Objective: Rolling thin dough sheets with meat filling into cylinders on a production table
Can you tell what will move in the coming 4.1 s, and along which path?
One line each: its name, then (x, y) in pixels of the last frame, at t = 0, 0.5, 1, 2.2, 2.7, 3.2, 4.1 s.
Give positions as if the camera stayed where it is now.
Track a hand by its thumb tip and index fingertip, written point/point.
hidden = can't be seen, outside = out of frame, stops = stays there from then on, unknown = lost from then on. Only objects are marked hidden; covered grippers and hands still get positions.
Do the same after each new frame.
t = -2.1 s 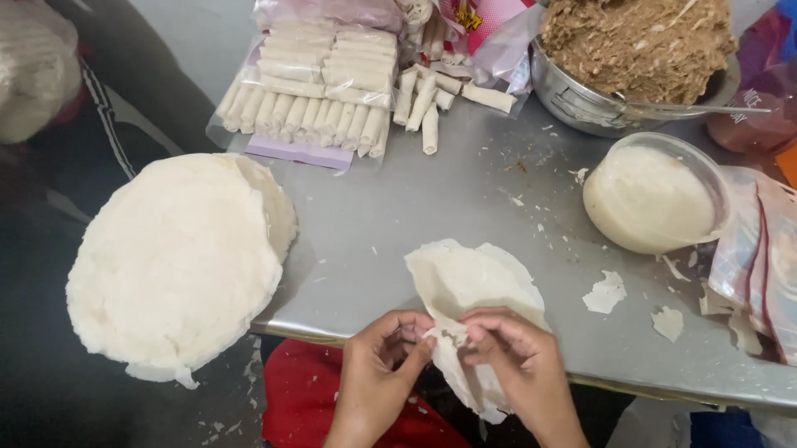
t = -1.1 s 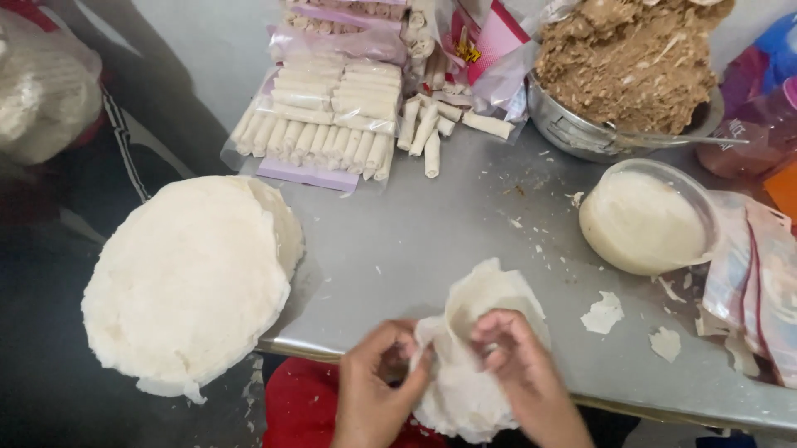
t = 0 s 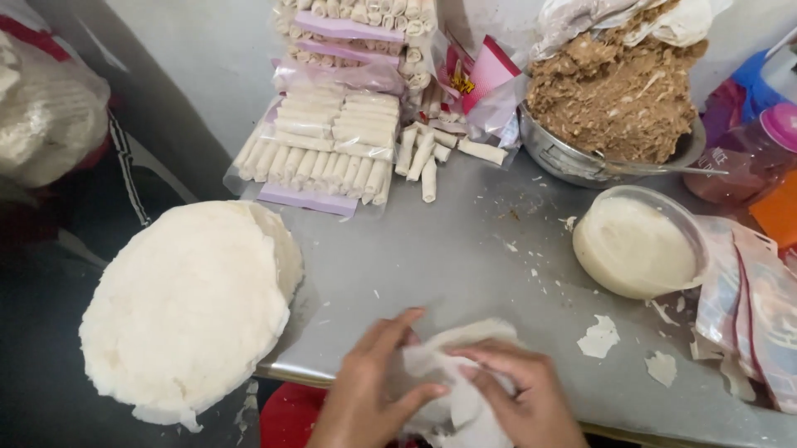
thin dough wrapper (spring roll): (473, 380) (481, 397) (474, 352) (456, 327) (450, 328) (457, 326) (457, 326)
thin dough wrapper (spring roll): (423, 373) (399, 390) (174, 313) hidden hidden hidden hidden
metal fork: (663, 168) (663, 168) (663, 168) (663, 168) (663, 168) (681, 167) (615, 85)
left hand: (447, 387)/(423, 309) (385, 339)/(395, 332) (358, 362)/(295, 236) (484, 422)/(488, 338) (459, 391)/(479, 367) (465, 396)/(484, 384) (467, 399)/(486, 384)
right hand: (461, 367)/(442, 354) (486, 355)/(489, 355) (510, 345)/(488, 325) (631, 221)/(614, 235) (472, 277)/(455, 250) (570, 177)/(579, 175) (632, 88)/(623, 85)

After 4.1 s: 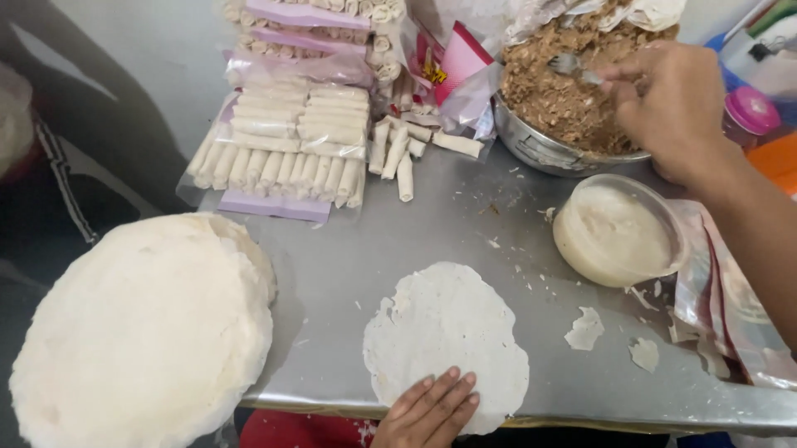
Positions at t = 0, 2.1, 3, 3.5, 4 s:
thin dough wrapper (spring roll): (446, 345) (446, 345) (445, 318) (444, 316) (436, 323)
metal fork: (595, 77) (612, 144) (645, 165) stops
portion of meat filling: hidden (455, 367) (448, 362) (444, 342) (435, 349)
left hand: (463, 415)/(480, 397) (457, 387)/(449, 352) (436, 371)/(436, 365) (399, 362)/(407, 350) (410, 364)/(413, 358)
right hand: (611, 79)/(602, 76) (632, 171)/(617, 159) (465, 366)/(456, 356) (493, 360)/(478, 350) (475, 349)/(447, 335)

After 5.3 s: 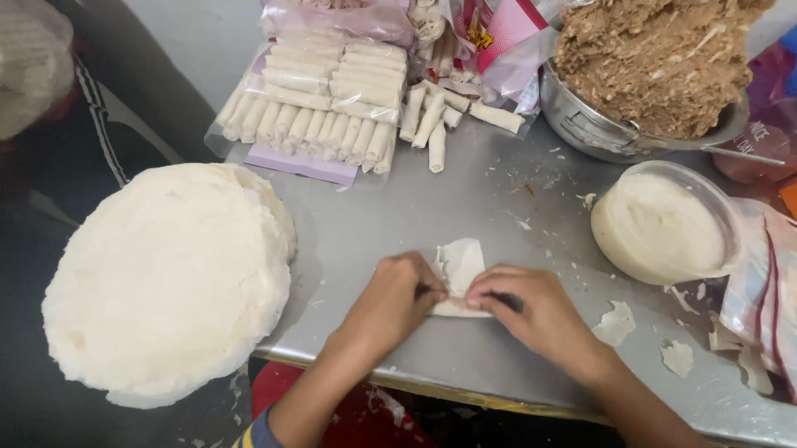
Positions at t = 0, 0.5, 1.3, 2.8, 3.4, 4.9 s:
thin dough wrapper (spring roll): (460, 289) (464, 278) (462, 253) (470, 111) stops
left hand: (442, 296)/(447, 294) (445, 283)/(448, 280) (431, 260)/(444, 246) (497, 183)/(498, 173) (300, 200)/(275, 158) (514, 408)/(497, 347)
right hand: (471, 301)/(465, 302) (473, 281)/(468, 282) (479, 248)/(475, 249) (539, 199)/(531, 180) (522, 207)/(517, 191) (586, 269)/(550, 242)

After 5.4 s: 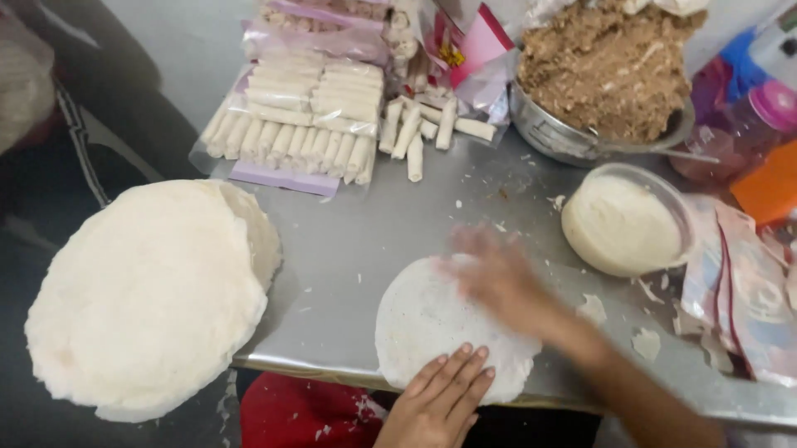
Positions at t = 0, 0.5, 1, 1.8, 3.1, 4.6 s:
thin dough wrapper (spring roll): (456, 326) (457, 321) (457, 321) (457, 321) (457, 321) (456, 301)
metal fork: (658, 151) (648, 89) (566, 78) (536, 309) (607, 128) (661, 137)
portion of meat filling: hidden hidden hidden (463, 347) (458, 346) (453, 334)
left hand: (476, 409)/(493, 376) (491, 419)/(503, 378) (494, 424)/(502, 378) (466, 360)/(473, 322) (465, 356)/(458, 335) (428, 341)/(436, 331)
right hand: (462, 291)/(438, 273) (688, 121)/(689, 115) (602, 105)/(579, 95) (546, 307)/(552, 322) (629, 145)/(623, 153) (467, 340)/(459, 328)

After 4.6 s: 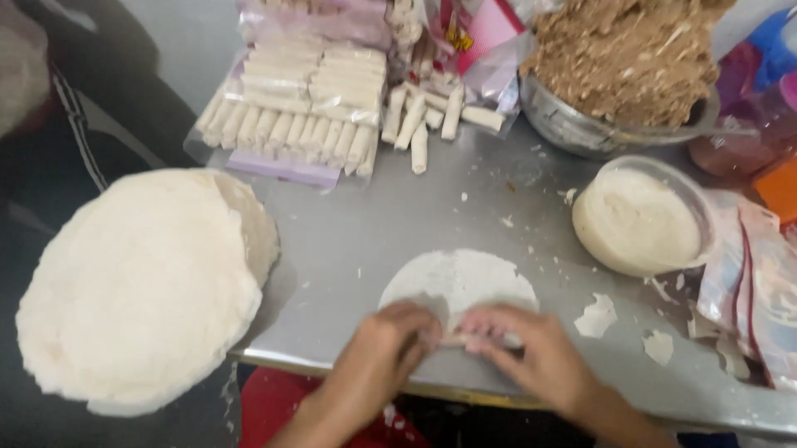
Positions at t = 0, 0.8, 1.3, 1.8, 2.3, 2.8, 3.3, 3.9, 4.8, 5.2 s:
thin dough wrapper (spring roll): (457, 305) (439, 305) (441, 300) (444, 287) (451, 280) (453, 291) (441, 269) (414, 286) (430, 141) (405, 84)
left hand: (427, 345)/(436, 335) (403, 352)/(409, 334) (431, 333)/(438, 336) (431, 310)/(437, 287) (429, 298)/(437, 284) (431, 302)/(438, 280) (415, 263)/(424, 252) (397, 298)/(403, 290) (414, 169)/(424, 142) (135, 253)/(96, 227)
right hand: (468, 346)/(460, 333) (506, 341)/(470, 338) (444, 329)/(449, 315) (454, 304)/(452, 291) (455, 280)/(447, 283) (457, 286)/(451, 289) (455, 250)/(448, 254) (490, 255)/(478, 239) (488, 266)/(476, 257) (482, 273)/(468, 266)

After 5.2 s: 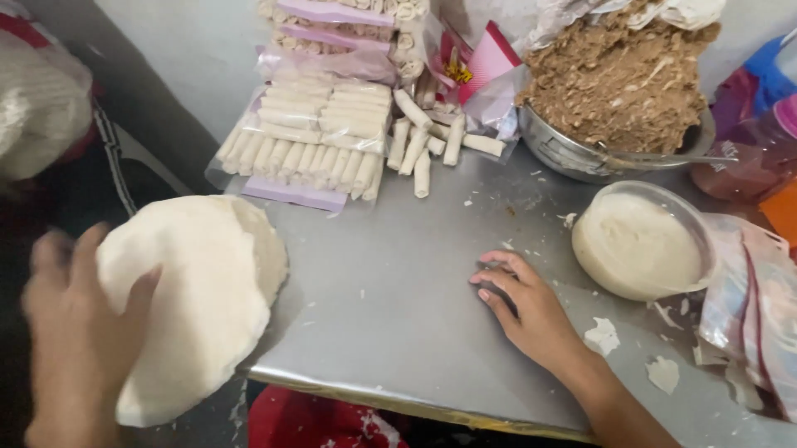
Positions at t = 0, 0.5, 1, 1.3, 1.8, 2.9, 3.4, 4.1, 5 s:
small stack of dough wrappers: (187, 299) (188, 304) (461, 343) (467, 333) (472, 324) (474, 367) (255, 305) stops
thin dough wrapper: hidden hidden hidden hidden hidden hidden (521, 296) (441, 287) (441, 291)
left hand: (161, 268)/(128, 244) (137, 313)/(89, 266) (356, 326)/(366, 298) (378, 360)/(379, 319) (441, 398)/(399, 332) (416, 342)/(406, 330) (267, 296)/(224, 244) (433, 317)/(445, 313) (479, 339)/(480, 317)
right hand: (484, 290)/(471, 283) (465, 321)/(452, 304) (498, 350)/(503, 300) (426, 412)/(425, 391) (438, 376)/(429, 372) (546, 329)/(543, 331) (554, 299)/(566, 266) (500, 351)/(489, 290) (637, 219)/(632, 216)

